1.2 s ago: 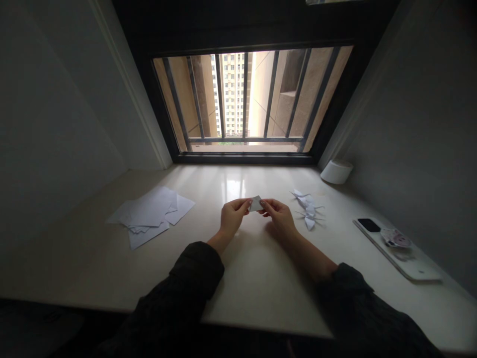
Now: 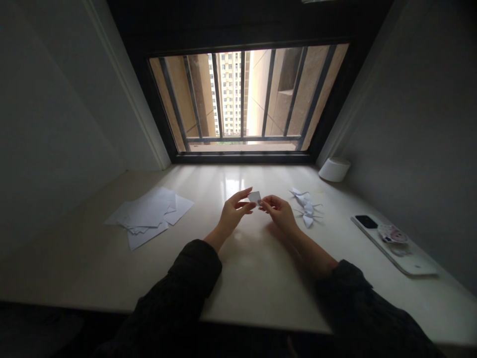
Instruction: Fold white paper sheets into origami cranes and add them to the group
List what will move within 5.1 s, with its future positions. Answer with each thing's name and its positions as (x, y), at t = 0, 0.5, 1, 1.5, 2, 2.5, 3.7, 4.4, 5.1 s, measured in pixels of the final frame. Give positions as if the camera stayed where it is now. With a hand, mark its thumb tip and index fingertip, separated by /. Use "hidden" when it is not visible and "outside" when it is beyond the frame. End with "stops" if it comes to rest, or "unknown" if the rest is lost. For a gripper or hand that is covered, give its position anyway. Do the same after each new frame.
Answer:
folded white origami paper: (255, 198) (253, 198) (254, 200) (254, 201) (255, 201) (254, 203) (259, 209) (254, 207) (249, 203)
left hand: (256, 204)/(252, 189) (257, 206)/(252, 191) (256, 207)/(253, 191) (260, 210)/(256, 195) (259, 212)/(255, 194) (255, 207)/(254, 195) (252, 197)/(258, 202) (259, 212)/(259, 200) (251, 208)/(255, 197)
right hand: (260, 201)/(261, 205) (259, 203)/(260, 206) (259, 202)/(260, 206) (263, 205)/(260, 207) (261, 202)/(262, 206) (265, 203)/(257, 196) (263, 207)/(257, 204) (265, 205)/(257, 202) (252, 217)/(252, 196)

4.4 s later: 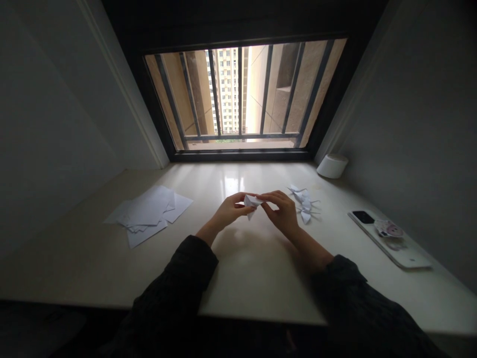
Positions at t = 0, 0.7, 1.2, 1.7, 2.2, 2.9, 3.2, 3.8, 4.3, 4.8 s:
left hand: (256, 209)/(257, 197) (248, 205)/(252, 194) (251, 204)/(247, 186) (248, 201)/(250, 194) (244, 198)/(246, 190) (251, 204)/(251, 193) (253, 201)/(255, 194) (257, 208)/(257, 193) (254, 205)/(256, 198) (252, 200)/(248, 185)
right hand: (262, 202)/(255, 199) (250, 214)/(249, 193) (255, 205)/(251, 195) (256, 204)/(251, 197) (256, 203)/(252, 195) (255, 204)/(254, 194) (256, 203)/(254, 195) (261, 200)/(258, 192) stops

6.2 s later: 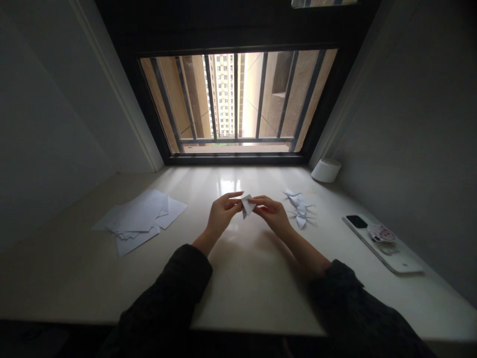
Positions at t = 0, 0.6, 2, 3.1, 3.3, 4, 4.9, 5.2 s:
left hand: (246, 205)/(243, 194) (245, 204)/(243, 194) (245, 210)/(250, 208) (245, 202)/(246, 201) (244, 202)/(245, 204) (249, 207)/(248, 209) (250, 208)/(248, 211) (247, 205)/(245, 209)

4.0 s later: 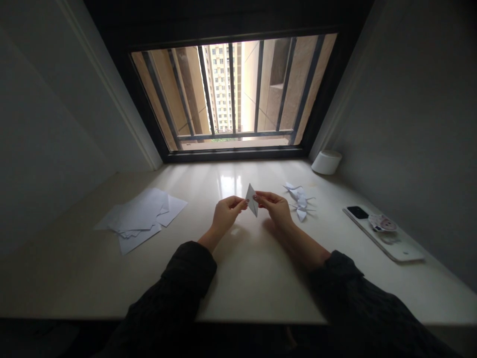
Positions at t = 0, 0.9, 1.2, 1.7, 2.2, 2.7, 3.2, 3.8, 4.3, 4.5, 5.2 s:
folded white origami paper: (252, 200) (249, 204) (248, 202) (246, 201) (245, 204) (246, 203) (246, 202) (244, 202) stops
left hand: (248, 202)/(248, 204) (249, 203)/(248, 206) (246, 200)/(245, 204) (245, 200)/(245, 203) (247, 200)/(247, 202) (244, 198)/(246, 198) (242, 197)/(245, 198) (239, 193)/(243, 195) (239, 193)/(242, 196) (239, 192)/(242, 196) (234, 190)/(240, 197)
right hand: (255, 197)/(255, 193) (251, 202)/(249, 198) (252, 198)/(248, 195) (249, 203)/(246, 204) (246, 207)/(246, 211) (247, 207)/(247, 209) (247, 207)/(247, 208) (246, 207)/(246, 208) (246, 209)/(245, 210) stops

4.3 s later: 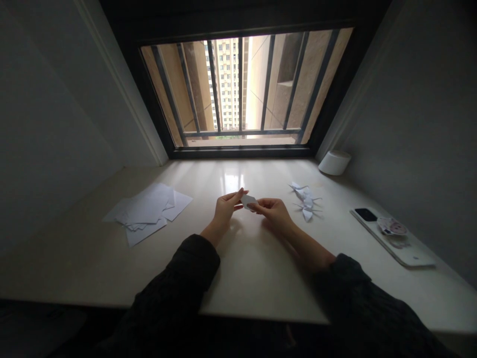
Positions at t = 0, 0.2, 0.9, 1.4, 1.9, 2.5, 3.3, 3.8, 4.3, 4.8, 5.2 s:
left hand: (244, 190)/(248, 193) (244, 189)/(247, 193) (239, 187)/(245, 194) (248, 194)/(251, 198) (246, 192)/(248, 194) (245, 191)/(246, 196) (238, 188)/(242, 196) (229, 184)/(233, 190) (248, 194)/(249, 200) stops

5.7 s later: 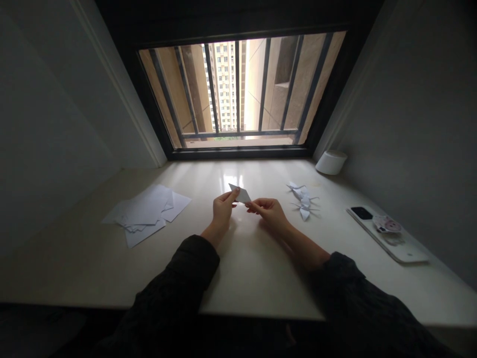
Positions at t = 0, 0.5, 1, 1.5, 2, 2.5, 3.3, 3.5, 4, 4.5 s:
folded white origami paper: (241, 195) (244, 196) (247, 194) (248, 196) (248, 196) (249, 193) (248, 194) (247, 194) (247, 194) (253, 203)
left hand: (240, 189)/(241, 193) (244, 192)/(247, 190) (248, 194)/(250, 197) (248, 195)/(248, 199) (246, 194)/(246, 199) (248, 194)/(248, 187) (252, 201)/(249, 187) (251, 200)/(249, 188) (246, 193)/(245, 188) (252, 200)/(256, 199)
right hand: (249, 204)/(247, 208) (251, 200)/(244, 201) (252, 199)/(253, 192) (254, 198)/(252, 197) (250, 207)/(250, 197) (256, 196)/(258, 200) (255, 197)/(256, 200) (255, 197)/(256, 200) (257, 198)/(254, 189) (257, 204)/(252, 192)

